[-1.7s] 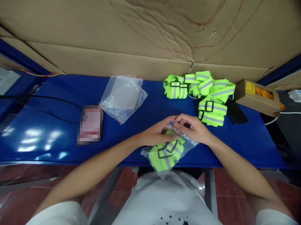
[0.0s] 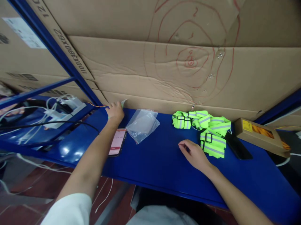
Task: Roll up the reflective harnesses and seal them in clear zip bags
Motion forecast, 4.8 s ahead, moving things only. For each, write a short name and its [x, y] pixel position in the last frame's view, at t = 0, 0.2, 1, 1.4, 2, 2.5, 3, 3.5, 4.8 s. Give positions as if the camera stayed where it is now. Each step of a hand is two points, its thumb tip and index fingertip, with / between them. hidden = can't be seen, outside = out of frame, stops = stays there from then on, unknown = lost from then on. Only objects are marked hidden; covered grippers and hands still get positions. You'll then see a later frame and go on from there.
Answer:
clear zip bag containing a rolled neon harness: [118, 107] [116, 114] [121, 114] stops
neon yellow reflective harness with black buckles: [213, 144] [213, 144] [212, 144] [192, 146] [181, 144] [176, 143] [177, 145] [180, 148] [170, 165]
left hand: [125, 109]/[121, 104] [135, 109]/[129, 104] [169, 137]/[169, 130] [169, 137]/[169, 130] [174, 152]/[181, 137] [177, 159]/[181, 133] [172, 132]/[181, 138] [179, 155]/[184, 151] [175, 135]/[174, 136]
right hand: [180, 146]/[179, 147] [180, 146]/[178, 148] [214, 130]/[216, 134] [196, 134]/[199, 132] [188, 140]/[185, 135] [187, 139]/[185, 135] [177, 153]/[178, 133] [190, 141]/[190, 131] [184, 139]/[188, 128]

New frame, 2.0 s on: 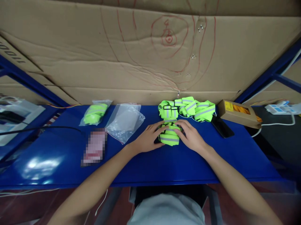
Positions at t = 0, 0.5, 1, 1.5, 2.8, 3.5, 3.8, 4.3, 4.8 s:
neon yellow reflective harness with black buckles: [170, 134] [164, 135] [165, 137] [169, 139] [160, 158] [160, 161] [164, 160] [162, 165] [162, 161]
left hand: [164, 144]/[169, 127] [167, 150]/[169, 123] [158, 125]/[169, 128] [168, 147]/[173, 142] [162, 127]/[162, 127] [162, 141]/[164, 124] [166, 139]/[156, 113] [161, 130]/[159, 128] [164, 136]/[164, 131]
right hand: [176, 130]/[173, 125] [174, 129]/[172, 126] [166, 145]/[164, 125] [178, 131]/[177, 121] [172, 130]/[175, 117] [176, 134]/[172, 127] [176, 127]/[180, 135] [173, 134]/[175, 117] [169, 141]/[167, 133]

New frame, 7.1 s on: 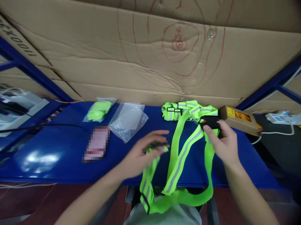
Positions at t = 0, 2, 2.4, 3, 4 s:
neon yellow reflective harness with black buckles: [181, 159] hidden [175, 147] [170, 145] [171, 140]

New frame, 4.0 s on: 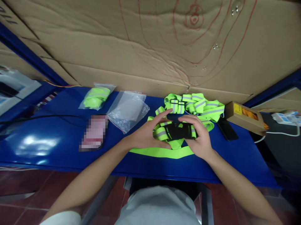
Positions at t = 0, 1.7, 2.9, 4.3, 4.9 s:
neon yellow reflective harness with black buckles: [174, 135] [172, 162] [177, 154] [172, 161] [179, 153]
left hand: [171, 153]/[174, 112] [148, 193]/[163, 180] [179, 143]/[179, 136] [178, 153]/[178, 150] [176, 182]/[180, 173]
right hand: [184, 135]/[179, 122] [202, 176]/[178, 162] [175, 134]/[172, 124] [169, 147]/[167, 131] [191, 126]/[183, 121]

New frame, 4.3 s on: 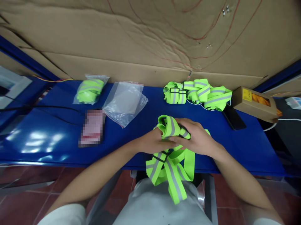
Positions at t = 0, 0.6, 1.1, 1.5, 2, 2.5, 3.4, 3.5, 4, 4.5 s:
neon yellow reflective harness with black buckles: [173, 155] [181, 147] [176, 152] [181, 149] [179, 150] [173, 154] [176, 149] [175, 147] [177, 149] [174, 154]
left hand: [180, 146]/[179, 143] [177, 178]/[182, 167] [161, 177]/[174, 159] [193, 136]/[184, 125] [188, 129]/[174, 139] [175, 143]/[172, 144] [188, 150]/[194, 148] [188, 149]/[193, 147] [185, 156]/[194, 149] [188, 159]/[197, 160]
right hand: [169, 140]/[166, 123] [194, 116]/[185, 111] [193, 122]/[192, 116] [189, 123]/[189, 107] [187, 120]/[181, 116] [182, 125]/[179, 115] [183, 121]/[182, 120] [183, 119]/[183, 117] [179, 122]/[178, 117] [176, 151]/[169, 124]

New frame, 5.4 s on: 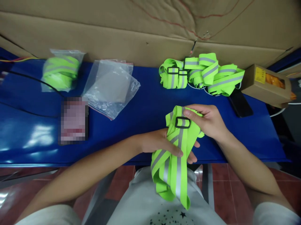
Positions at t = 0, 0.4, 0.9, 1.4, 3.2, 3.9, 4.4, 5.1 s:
neon yellow reflective harness with black buckles: [178, 147] [186, 135] [210, 134] [212, 112] [193, 104] [175, 126] [174, 126] [183, 123]
left hand: [186, 158]/[199, 148] [181, 149]/[189, 146] [187, 172]/[191, 164] [185, 118]/[185, 115] [204, 111]/[198, 100] [196, 125]/[190, 123] [197, 125]/[193, 123] [196, 127]/[193, 124]
right hand: [182, 112]/[179, 112] [202, 92]/[198, 95] [220, 87]/[208, 96] [231, 77]/[225, 81] unknown

